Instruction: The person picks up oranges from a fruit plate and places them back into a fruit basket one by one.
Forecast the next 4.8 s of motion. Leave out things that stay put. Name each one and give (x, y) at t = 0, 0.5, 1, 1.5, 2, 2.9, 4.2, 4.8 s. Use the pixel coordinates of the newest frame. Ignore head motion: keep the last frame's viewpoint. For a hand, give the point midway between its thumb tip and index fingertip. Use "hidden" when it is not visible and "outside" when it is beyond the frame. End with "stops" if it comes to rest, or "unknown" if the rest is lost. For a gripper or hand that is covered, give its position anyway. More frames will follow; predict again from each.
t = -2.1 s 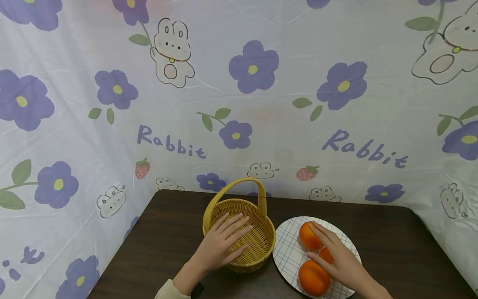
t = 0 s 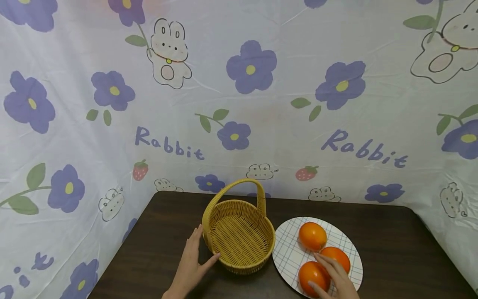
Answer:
orange: (314, 279) (314, 279) (313, 279) (312, 277) (308, 270) (297, 255) (278, 239) (272, 232)
right hand: (306, 257) (305, 263) (305, 265) (304, 265) (301, 259) (291, 243) (275, 229) (269, 224)

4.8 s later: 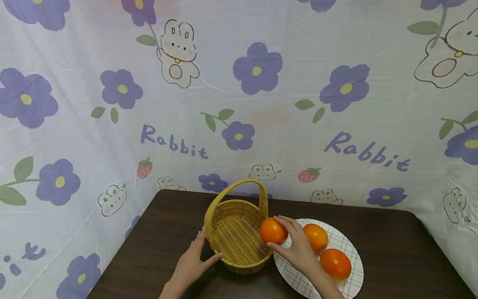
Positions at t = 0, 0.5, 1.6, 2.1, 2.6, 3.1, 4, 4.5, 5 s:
orange: (274, 232) (266, 230) (262, 225) (260, 226) (256, 224) (254, 225) (242, 224) stops
right hand: (271, 223) (264, 220) (258, 217) (255, 217) (252, 216) (251, 216) (252, 217) (257, 220) (263, 220)

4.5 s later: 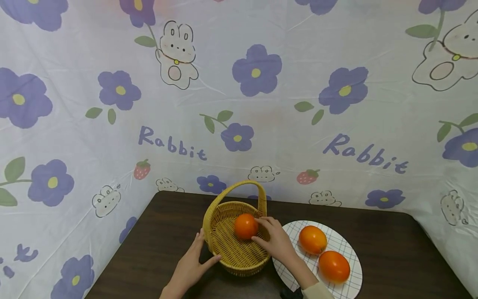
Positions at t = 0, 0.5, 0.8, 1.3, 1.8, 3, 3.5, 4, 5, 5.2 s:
right hand: (256, 222) (262, 222) (268, 222) (277, 223) (289, 224) (310, 230) (317, 236) (319, 238) (320, 243) (320, 244)

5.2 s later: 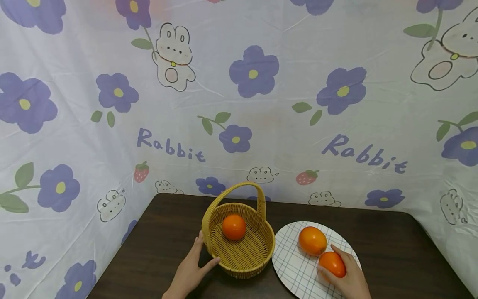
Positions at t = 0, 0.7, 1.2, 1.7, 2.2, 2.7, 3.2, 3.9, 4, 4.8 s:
orange: (333, 267) (333, 261) (329, 255) (325, 248) (319, 243) (310, 240) (304, 238) (294, 236) (292, 236) (280, 240)
right hand: (320, 245) (320, 240) (318, 234) (313, 230) (308, 225) (300, 223) (293, 221) (283, 221) (282, 221) (269, 226)

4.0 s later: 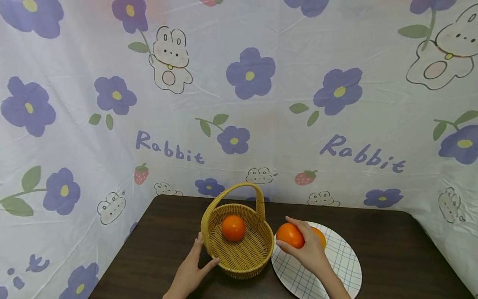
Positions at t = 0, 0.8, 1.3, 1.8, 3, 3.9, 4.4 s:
orange: (291, 237) (279, 240) (273, 240) (270, 239) (261, 236) (258, 235) (256, 236)
right hand: (281, 221) (268, 227) (264, 227) (261, 226) (253, 223) stops

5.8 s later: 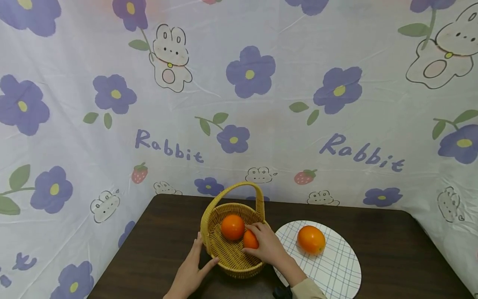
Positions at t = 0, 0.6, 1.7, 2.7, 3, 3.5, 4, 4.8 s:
right hand: (247, 229) (247, 229) (252, 225) (268, 221) (272, 221) (283, 220) (296, 218) (303, 221)

